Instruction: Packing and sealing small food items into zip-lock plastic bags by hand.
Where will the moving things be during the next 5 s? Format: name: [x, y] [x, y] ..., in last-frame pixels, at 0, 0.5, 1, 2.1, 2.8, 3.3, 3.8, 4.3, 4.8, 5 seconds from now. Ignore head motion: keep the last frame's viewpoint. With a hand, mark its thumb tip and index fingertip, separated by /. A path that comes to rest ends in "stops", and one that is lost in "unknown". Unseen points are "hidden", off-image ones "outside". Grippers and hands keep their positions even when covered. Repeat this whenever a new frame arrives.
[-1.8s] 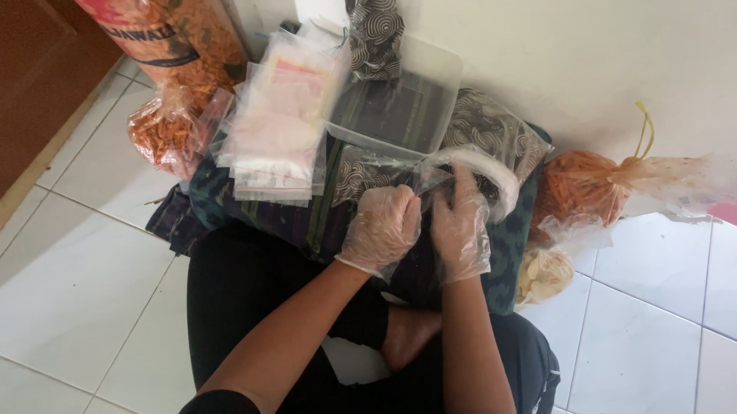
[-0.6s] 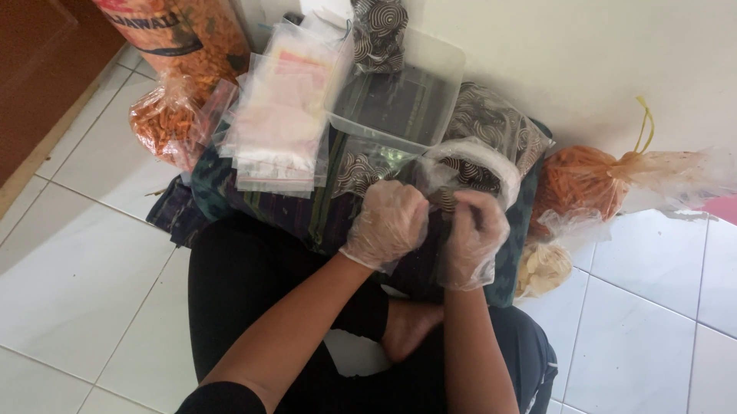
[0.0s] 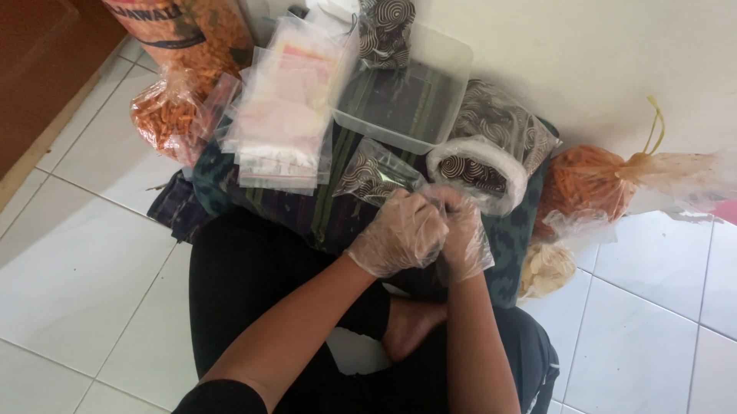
right hand: [417, 199]/[420, 195] [416, 205]/[416, 208] [412, 204]/[411, 206] [408, 193]/[405, 192] [404, 202]/[401, 200] [406, 201]/[401, 197] stops

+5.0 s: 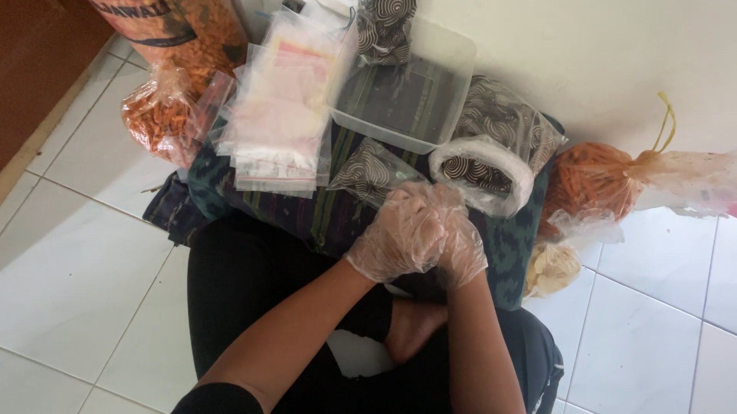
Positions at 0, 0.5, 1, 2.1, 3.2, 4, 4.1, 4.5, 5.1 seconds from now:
small clear zip-lock bag of spiral snacks: [375, 175] [375, 175] [377, 176] [400, 185] [403, 190] [410, 196] [414, 200] [418, 189] [421, 181]
left hand: [442, 226]/[431, 229] [438, 227]/[432, 235] [443, 225]/[434, 231] [391, 212]/[389, 153] [394, 216]/[389, 155] [409, 232]/[402, 163] [430, 251]/[430, 172] [438, 202]/[429, 165] [431, 197]/[417, 157]
right hand: [411, 201]/[404, 193] [409, 204]/[402, 194] [409, 201]/[400, 190] [417, 230]/[418, 217] [435, 222]/[437, 212] [446, 221]/[435, 197] [440, 222]/[428, 200] [432, 220]/[423, 206] [492, 191]/[475, 177]

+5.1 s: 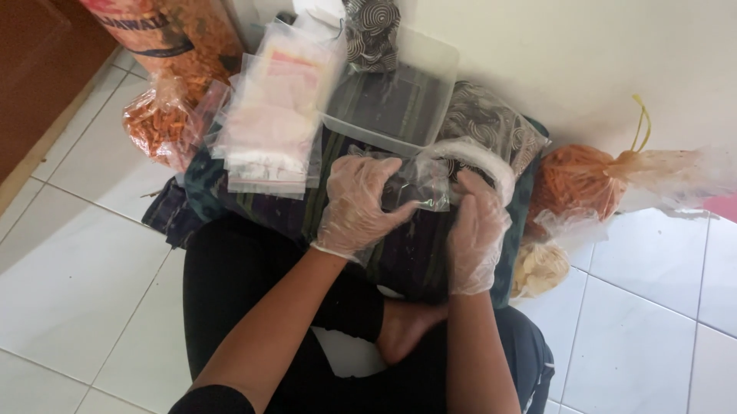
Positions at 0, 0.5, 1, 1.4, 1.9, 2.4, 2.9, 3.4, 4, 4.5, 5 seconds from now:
right hand: [473, 192]/[457, 179] [438, 185]/[439, 173] [444, 185]/[443, 175] [448, 189]/[460, 161] [425, 178]/[463, 148] [433, 183]/[453, 164] [441, 184]/[453, 166] [446, 192]/[449, 175] [447, 189]/[451, 170] [453, 189]/[463, 163] [442, 191]/[465, 165]

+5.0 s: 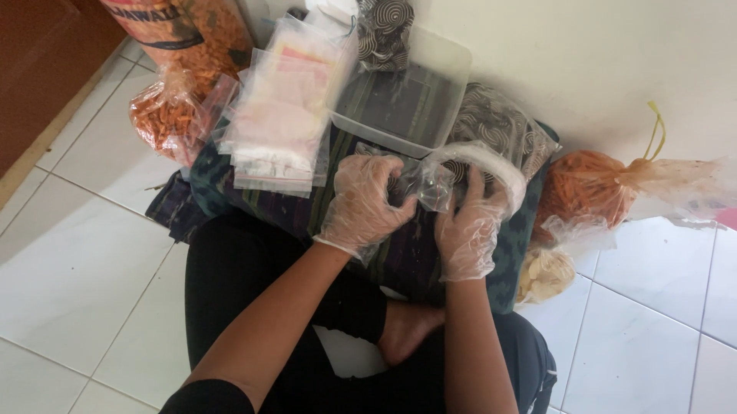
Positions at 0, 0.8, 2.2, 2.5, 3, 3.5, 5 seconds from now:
small clear zip-lock bag of spiral snacks: [410, 181] [408, 181] [409, 182] [408, 182] [410, 181] [409, 184] [400, 200]
left hand: [416, 194]/[401, 169] [416, 194]/[399, 170] [414, 194]/[402, 168] [413, 193]/[401, 168] [414, 194]/[401, 171] [414, 197]/[401, 171] [384, 221]/[390, 170]
right hand: [450, 192]/[475, 167] [451, 193]/[467, 177] [443, 187]/[450, 181] [440, 187]/[446, 182] [452, 192]/[452, 186] [419, 209]/[426, 204] [422, 220]/[424, 192]

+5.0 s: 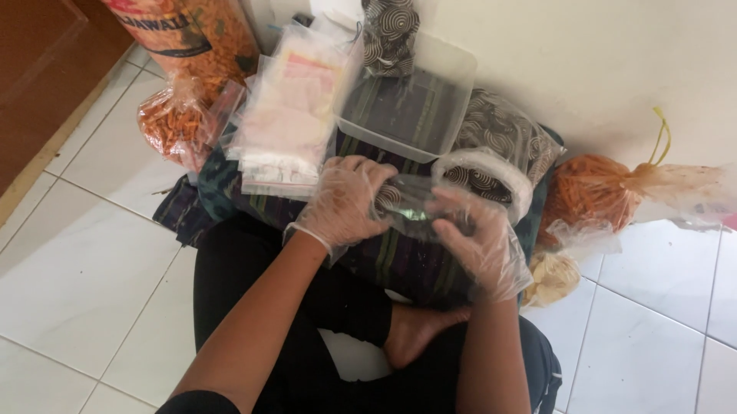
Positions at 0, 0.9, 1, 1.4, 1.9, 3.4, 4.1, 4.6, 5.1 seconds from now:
small clear zip-lock bag of spiral snacks: [405, 202] [412, 205] [414, 206] [421, 208] [410, 194] stops
left hand: [389, 224]/[395, 172] [410, 239]/[406, 170] [407, 239]/[409, 170] [403, 235]/[396, 185] [394, 214]/[383, 177] [397, 216]/[382, 186] stops
right hand: [428, 222]/[430, 195] [449, 200]/[439, 190] [445, 204]/[437, 197] [472, 193]/[464, 204] [483, 200]/[474, 207] [456, 192]/[466, 169] [457, 192]/[463, 171] [455, 194]/[452, 182] [437, 198]/[448, 196]

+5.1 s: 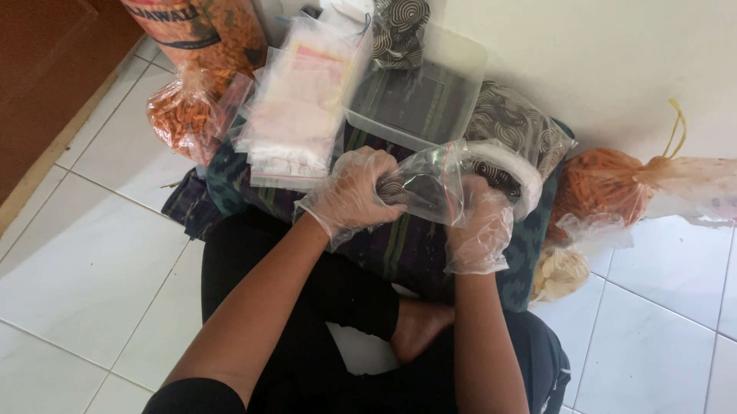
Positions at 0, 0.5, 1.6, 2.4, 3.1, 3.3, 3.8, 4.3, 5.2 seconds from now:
small clear zip-lock bag of spiral snacks: [419, 184] [420, 185] [420, 184] [436, 175] [438, 194] [438, 188] [436, 182] [441, 188] [434, 195]
left hand: [403, 210]/[392, 179] [404, 209]/[391, 178] [405, 211]/[391, 182] [424, 194]/[415, 178] [429, 206]/[412, 180] [425, 209]/[417, 178] [425, 207]/[412, 177] [418, 226]/[446, 155] [384, 201]/[420, 160]
right hand: [446, 191]/[456, 189] [449, 180]/[460, 173] [448, 167]/[451, 172] [437, 195]/[457, 184] [428, 183]/[450, 162] [436, 169]/[455, 154] [439, 197]/[455, 189] [453, 172]/[444, 167] [525, 172]/[511, 195]

